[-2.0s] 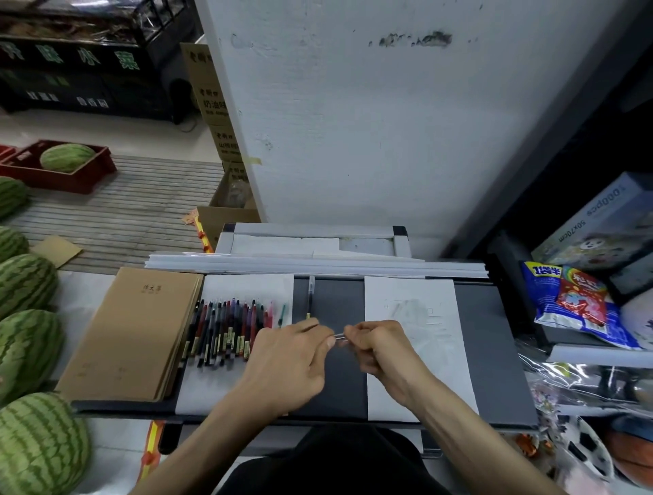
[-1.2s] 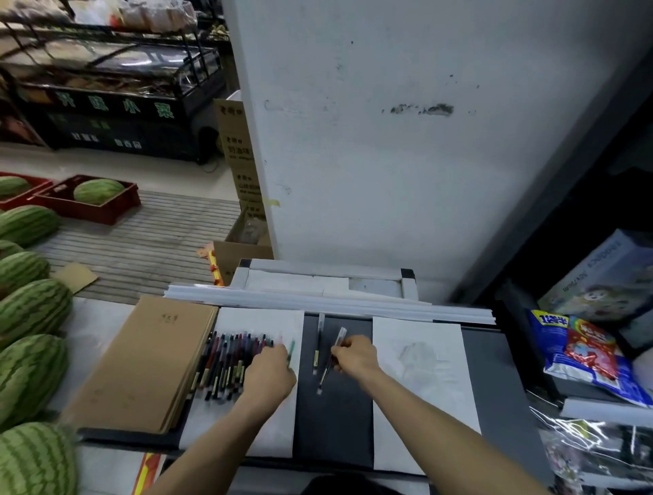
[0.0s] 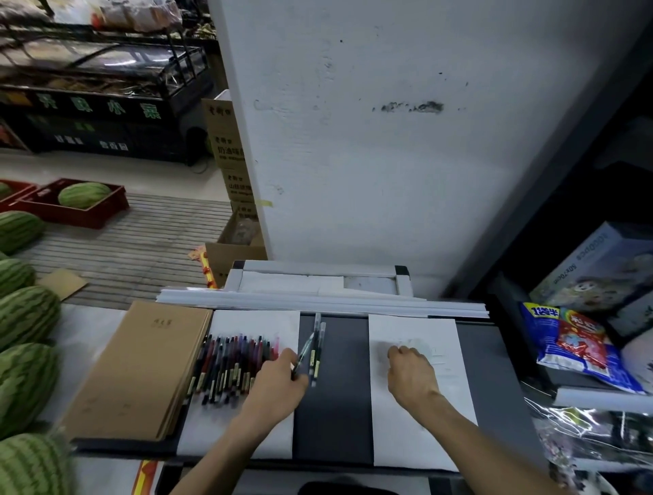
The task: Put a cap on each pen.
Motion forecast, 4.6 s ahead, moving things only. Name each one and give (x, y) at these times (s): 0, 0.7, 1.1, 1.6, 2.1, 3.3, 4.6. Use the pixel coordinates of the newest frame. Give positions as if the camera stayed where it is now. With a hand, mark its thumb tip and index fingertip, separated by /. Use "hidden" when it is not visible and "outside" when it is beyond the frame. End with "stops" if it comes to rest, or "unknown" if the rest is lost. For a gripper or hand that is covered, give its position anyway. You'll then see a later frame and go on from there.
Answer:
green gel pen: (302, 358) (334, 351) (338, 353) (345, 347) (336, 353) (329, 340) (329, 340)
clear pen cap: hidden (369, 342) (358, 350) (361, 336) (343, 328) (332, 320) (332, 320)
left hand: (299, 375)/(297, 371) (330, 351)/(336, 350) (340, 352)/(343, 355) (344, 350)/(347, 368) (316, 385)/(320, 355) (273, 364)/(274, 363) (278, 358)/(271, 371)
right hand: (400, 364)/(392, 350) (367, 344)/(361, 341) (361, 349)/(354, 350) (346, 346)/(344, 361) (336, 342)/(339, 354) (407, 361)/(403, 345) (404, 354)/(399, 347)

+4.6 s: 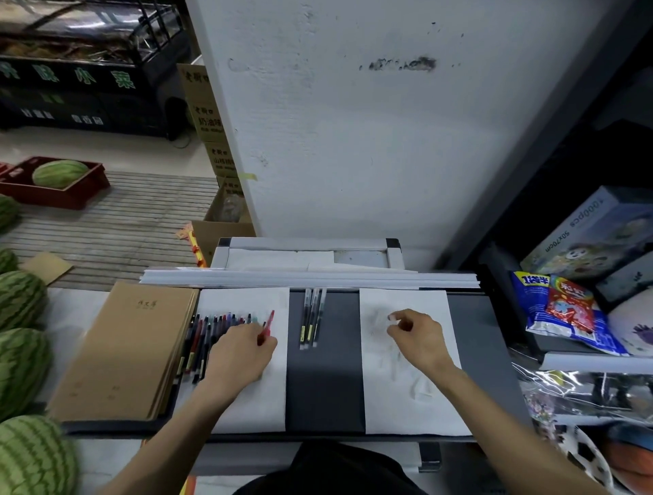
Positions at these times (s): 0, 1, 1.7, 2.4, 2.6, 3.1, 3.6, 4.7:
red gel pen: (266, 330) (319, 305) (316, 346) (329, 336) (322, 331) (319, 327) stops
pink gel pen: hidden hidden (268, 330) (268, 330) (267, 333) (268, 336) (273, 339) (306, 330)
clear pen cap: (393, 317) (363, 305) (339, 342) (347, 310) (337, 304) (325, 302) stops
left hand: (267, 335)/(260, 349) (315, 326)/(321, 338) (322, 345)/(321, 357) (275, 351)/(272, 363) (271, 345)/(260, 361) (273, 350)/(265, 360) (278, 352)/(272, 355) (309, 327)/(304, 344)
right hand: (394, 327)/(390, 321) (362, 310)/(348, 301) (344, 339)/(336, 347) (339, 323)/(337, 332) (334, 318)/(331, 330) (384, 314)/(384, 309) (375, 315)/(374, 305) (355, 317)/(353, 316)

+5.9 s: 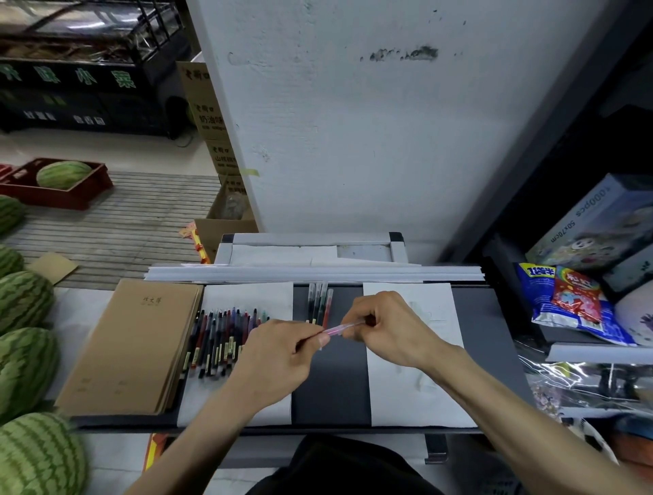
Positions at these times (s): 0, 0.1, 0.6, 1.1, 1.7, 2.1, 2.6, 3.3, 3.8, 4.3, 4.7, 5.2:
pink gel pen: (326, 333) (326, 338) (325, 328) (338, 330) (330, 319) stops
red gel pen: hidden hidden (247, 332) (247, 332) (253, 332) (256, 325) (308, 318) (318, 323) (334, 318) (339, 328) (343, 328) (333, 323)
clear pen cap: (356, 324) (349, 331) (341, 309) (347, 304) (333, 298) stops
clear pen cap: hidden hidden hidden hidden hidden (365, 307) (353, 303) (356, 296) (358, 303) (356, 308) (350, 303) (338, 301)
left hand: (324, 332)/(314, 350) (328, 337)/(319, 351) (330, 346)/(337, 345) (247, 344)/(239, 352) (251, 349)/(241, 354) (261, 330)/(253, 346) (298, 326)/(306, 334) (316, 328)/(316, 340) (329, 323)/(335, 352) (326, 346)/(319, 361) (269, 346)/(261, 345) (276, 346)/(262, 349)
right hand: (344, 330)/(341, 339) (347, 336)/(345, 341) (333, 325)/(327, 332) (345, 318)/(342, 331) (397, 327)/(397, 320) (366, 305)/(368, 314) (360, 305)/(350, 301) (353, 301)/(345, 310) (350, 315)/(346, 320) (343, 318)/(339, 331) (341, 317)/(348, 328) (376, 318)/(376, 315)

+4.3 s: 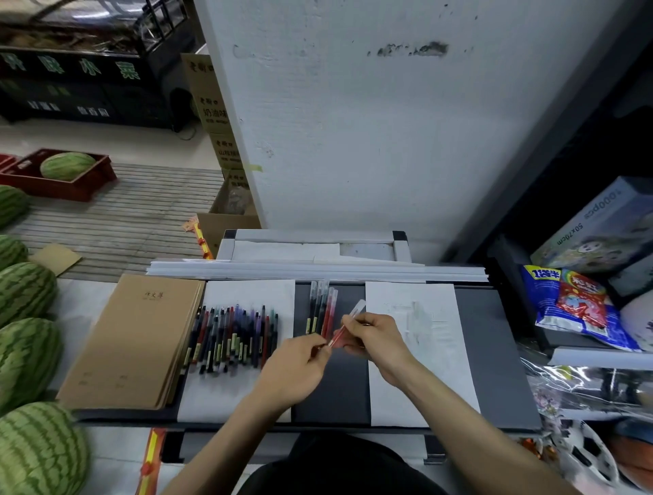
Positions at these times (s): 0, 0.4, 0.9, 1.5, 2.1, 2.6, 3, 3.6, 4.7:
red gel pen: (265, 342) (265, 342) (265, 342) (264, 354) (269, 339) (317, 337) (328, 333) (332, 330) (340, 331)
black gel pen: hidden hidden (281, 344) (281, 344) (281, 344) hidden hidden hidden (284, 330)
clear pen cap: (358, 308) (352, 302) (340, 300) stops
clear pen cap: hidden hidden hidden hidden (348, 323) (357, 317) (353, 319) (351, 321) (345, 300)
left hand: (327, 345)/(320, 361) (270, 344)/(262, 343) (277, 343)/(263, 346) (265, 347)/(256, 348) (269, 339)/(260, 352) (312, 335)/(317, 336) (316, 334)/(322, 325) (322, 330)/(327, 329) (279, 338)/(273, 344)
right hand: (345, 318)/(340, 330) (343, 316)/(349, 327) (378, 318)/(378, 315) (412, 315)/(401, 302) (349, 322)/(348, 324) (355, 318)/(345, 315) (347, 324)/(338, 321) (341, 322)/(337, 333) (352, 321)/(348, 324)

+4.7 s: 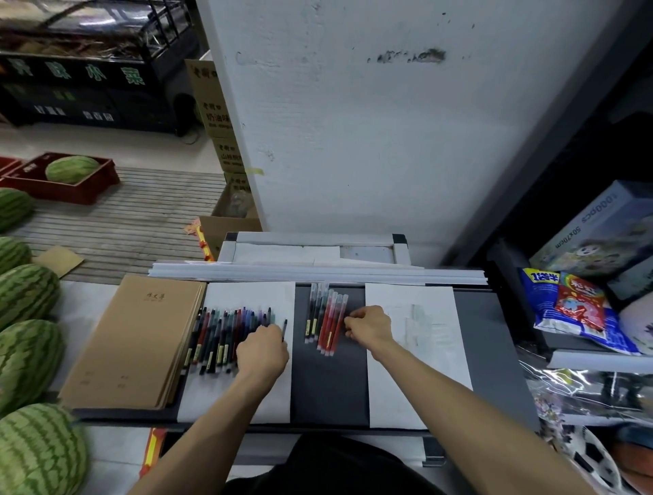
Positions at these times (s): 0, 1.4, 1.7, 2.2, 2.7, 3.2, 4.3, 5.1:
black gel pen: (284, 332) (316, 325) (320, 326) (323, 332) (330, 339) (341, 352) stops
purple gel pen: hidden hidden hidden hidden hidden (254, 366) (257, 352) (284, 336)
clear pen cap: hidden (359, 314) (364, 312) (361, 318) (352, 330) (362, 330) (350, 312) (350, 312)
left hand: (279, 339)/(273, 345) (318, 324)/(318, 330) (321, 323)/(321, 328) (327, 327)/(328, 329) (333, 328)/(331, 340) (336, 354)/(342, 365) (252, 370)/(247, 376) (282, 349)/(279, 355)
right hand: (351, 322)/(347, 325) (356, 321)/(355, 311) (355, 319)/(350, 310) (351, 325)/(346, 317) (353, 330)/(346, 331) (348, 342)/(344, 349) (384, 332)/(381, 324) (414, 326)/(419, 338)

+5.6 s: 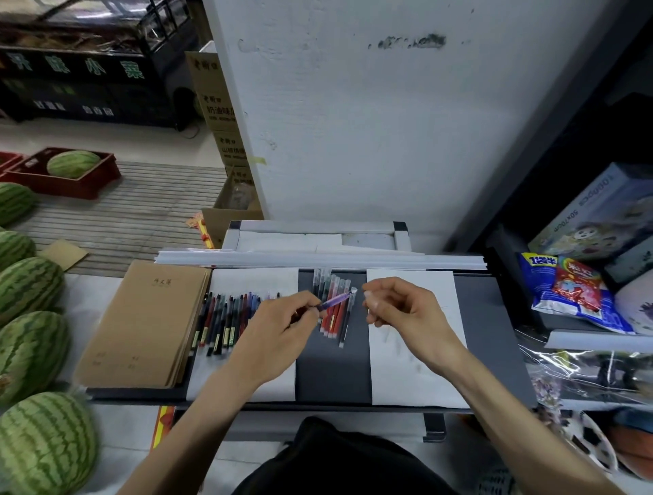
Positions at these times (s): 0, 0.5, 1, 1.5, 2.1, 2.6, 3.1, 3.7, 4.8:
black gel pen: (347, 317) (347, 317) (347, 317) (347, 317) (347, 317) (347, 317) (339, 304) stops
purple gel pen: (322, 305) (323, 307) (325, 306) (338, 309) (349, 322) (349, 313) (346, 299) stops
teal gel pen: hidden hidden hidden hidden (279, 317) (279, 317) (279, 317) (280, 310) (304, 304)
clear pen cap: (353, 295) (353, 295) (353, 295) (353, 295) (353, 295) (353, 295) (344, 282) stops
clear pen cap: (368, 296) (380, 281) (365, 288) (362, 298) (365, 304) (356, 290) (348, 277) stops
left hand: (314, 308)/(323, 319) (319, 306)/(322, 319) (320, 306)/(324, 320) (327, 311)/(333, 331) (332, 336)/(334, 347) (262, 346)/(263, 349) (275, 340)/(265, 348) (273, 334)/(271, 335) (292, 323)/(287, 337)
right hand: (371, 300)/(365, 294) (377, 290)/(374, 283) (371, 286)/(369, 285) (362, 291)/(349, 293) (357, 312)/(352, 315) (354, 311)/(358, 315) (353, 302)/(354, 296) (395, 326)/(394, 313) (381, 293)/(373, 299)

